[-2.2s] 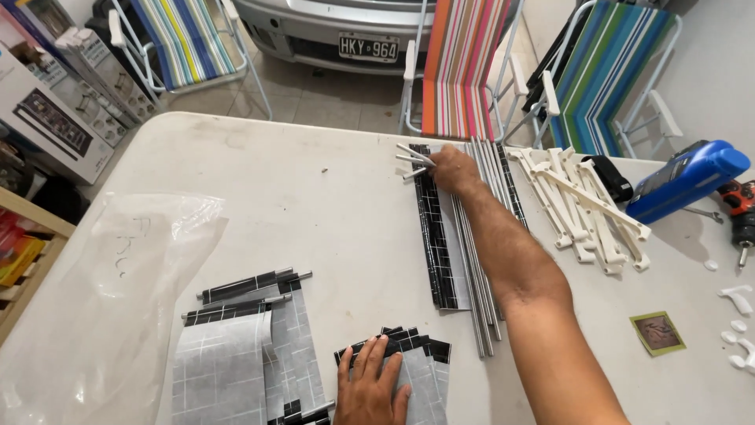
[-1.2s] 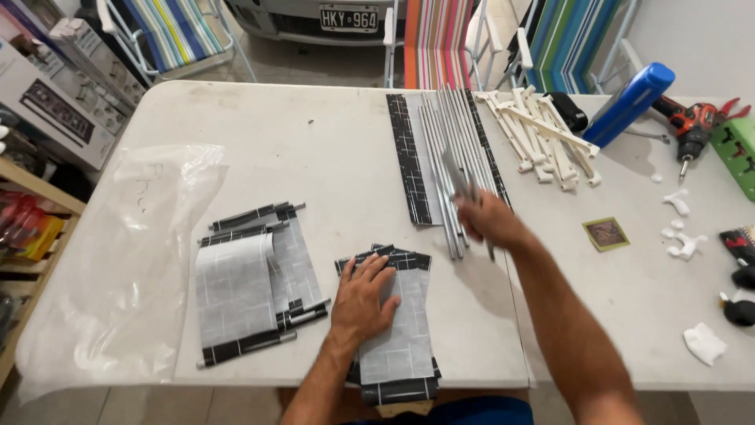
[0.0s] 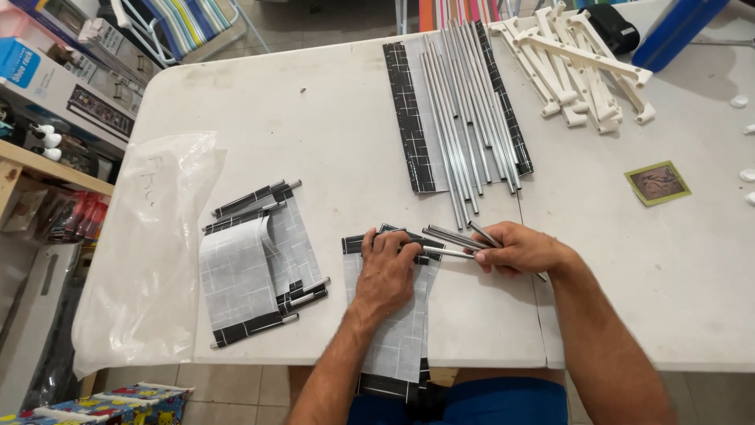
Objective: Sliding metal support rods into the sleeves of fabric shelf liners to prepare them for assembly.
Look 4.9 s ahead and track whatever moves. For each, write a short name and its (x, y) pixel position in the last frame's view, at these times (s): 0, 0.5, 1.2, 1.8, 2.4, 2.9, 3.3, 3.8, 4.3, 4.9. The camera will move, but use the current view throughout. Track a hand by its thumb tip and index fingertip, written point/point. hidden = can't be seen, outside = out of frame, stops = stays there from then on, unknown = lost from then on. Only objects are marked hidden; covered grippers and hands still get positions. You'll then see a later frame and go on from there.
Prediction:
bunch of short metal rods: (481, 246) (483, 250) (469, 261) (459, 249) (458, 249) (461, 242) (466, 230) (477, 207) (472, 211) (485, 290)
grey fabric liner with black sleeves: (398, 321) (398, 321) (396, 324) (389, 320) (393, 318) (390, 310) (403, 310) (401, 302) (398, 291) (379, 270)
left hand: (410, 259)/(419, 252) (414, 262)/(417, 259) (422, 282)/(410, 266) (403, 271)/(405, 257) (404, 267)/(408, 254) (409, 248)/(408, 243) (433, 250)/(433, 249) (420, 236)/(423, 239) (412, 226)/(421, 220) (415, 336)/(413, 326)
right hand: (474, 259)/(484, 270) (483, 265)/(489, 270) (470, 280)/(466, 275) (463, 264)/(464, 264) (462, 260)/(463, 260) (467, 247)/(468, 245) (451, 239)/(455, 237) (464, 213)/(468, 226) (462, 217)/(454, 216) (487, 305)/(487, 316)

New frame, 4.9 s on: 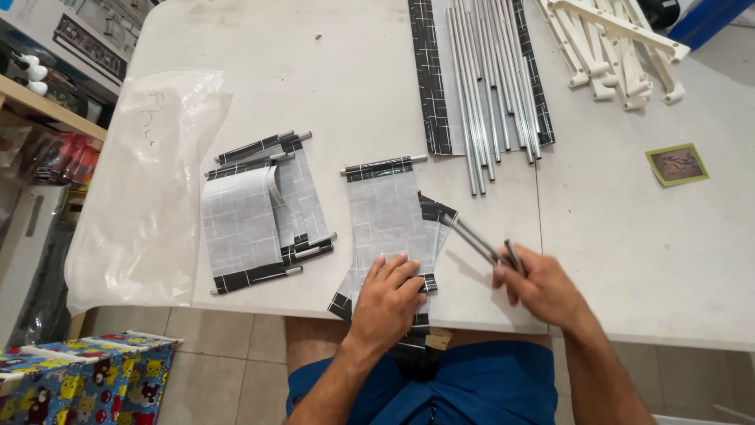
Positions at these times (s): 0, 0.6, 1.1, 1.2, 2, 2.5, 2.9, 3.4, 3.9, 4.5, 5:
bunch of short metal rods: (495, 255) (489, 317) (485, 318) (485, 315) (478, 263) (469, 266) (511, 237) (513, 250) (500, 254) stops
grey fabric liner with black sleeves: (388, 229) (390, 228) (390, 228) (390, 227) (388, 223) (393, 223) (367, 206) (201, 135) (230, 255) stops
grey fabric liner with black sleeves: hidden hidden hidden hidden (364, 350) (364, 350) (364, 350) (364, 350) (364, 350) (375, 322) (416, 388)
left hand: (422, 295)/(421, 284) (413, 290)/(414, 288) (413, 290)/(413, 290) (413, 289)/(415, 288) (417, 281)/(409, 274) (399, 273)/(402, 273) (350, 181)/(353, 186) (183, 155)/(180, 164) (375, 231)/(377, 217) (380, 210)/(394, 206) (426, 232)/(418, 220)
right hand: (497, 270)/(495, 280) (486, 327)/(492, 347) (485, 329)/(494, 349) (488, 328)/(499, 343) (476, 278)/(484, 283) (471, 280)/(478, 279) (495, 234)/(491, 233) (507, 242)/(500, 238) (491, 243)/(482, 247) (490, 245)/(483, 246) (489, 253)/(484, 246)

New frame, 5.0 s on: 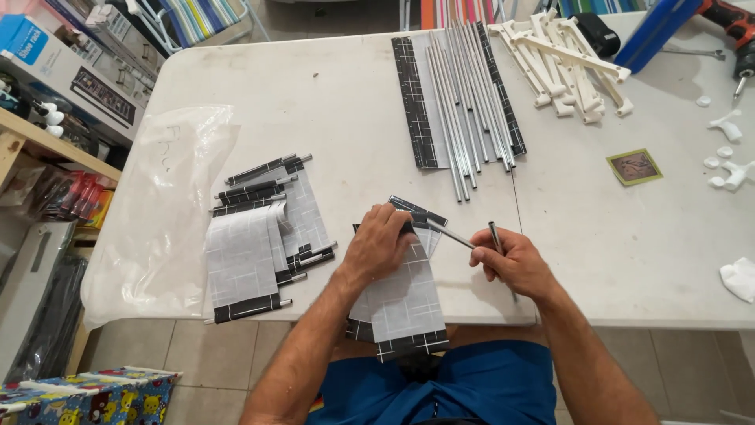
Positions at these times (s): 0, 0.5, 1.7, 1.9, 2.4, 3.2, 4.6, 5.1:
bunch of short metal rods: (486, 248) (477, 241) (479, 242) (479, 242) (482, 242) (485, 237) (510, 241) (471, 282)
grey fabric liner with black sleeves: (402, 289) (402, 304) (396, 314) (394, 314) (394, 316) (396, 304) (368, 223) (380, 224)
left hand: (417, 233)/(409, 224) (427, 265)/(417, 238) (429, 270)/(421, 245) (429, 270)/(421, 245) (431, 270)/(425, 246) (425, 241)/(423, 239) (407, 260)/(408, 250) (422, 296)/(414, 285)
right hand: (474, 250)/(469, 244) (483, 241)/(473, 238) (487, 242)/(475, 237) (487, 243)/(476, 237) (490, 242)/(480, 237) (499, 242)/(491, 227) (503, 243)/(497, 248) (470, 284)/(456, 275)

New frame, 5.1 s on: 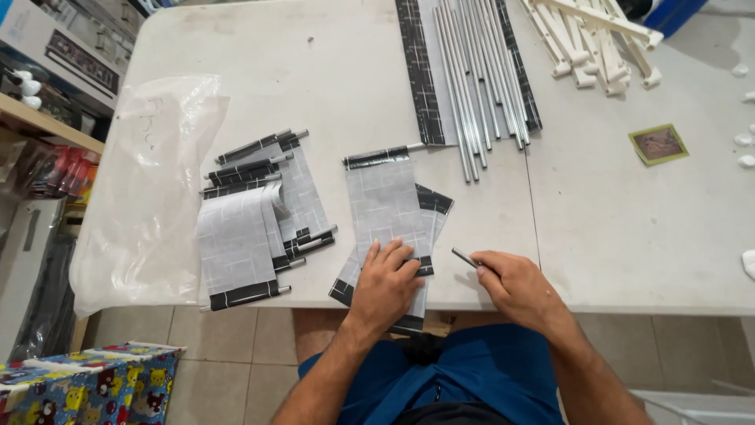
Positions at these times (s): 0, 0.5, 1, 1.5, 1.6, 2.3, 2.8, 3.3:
bunch of short metal rods: (479, 267) (463, 280) (456, 284) (442, 256) (438, 254) (435, 250) hidden hidden
grey fabric liner with black sleeves: (387, 214) (388, 211) (388, 212) (388, 203) (387, 202) (397, 203) (387, 194) (201, 79)
left hand: (426, 280)/(417, 268) (418, 269)/(412, 268) (418, 269)/(412, 268) (412, 261)/(412, 257) (412, 261)/(410, 256) (415, 252)/(418, 249) (412, 215)/(414, 214) (161, 46)/(151, 48)
right hand: (478, 269)/(462, 259) (458, 282)/(444, 268) (452, 283)/(437, 274) (450, 261)/(440, 257) (446, 255)/(442, 254) (461, 256)/(437, 231) (446, 237)/(463, 184) (454, 243)/(457, 218)

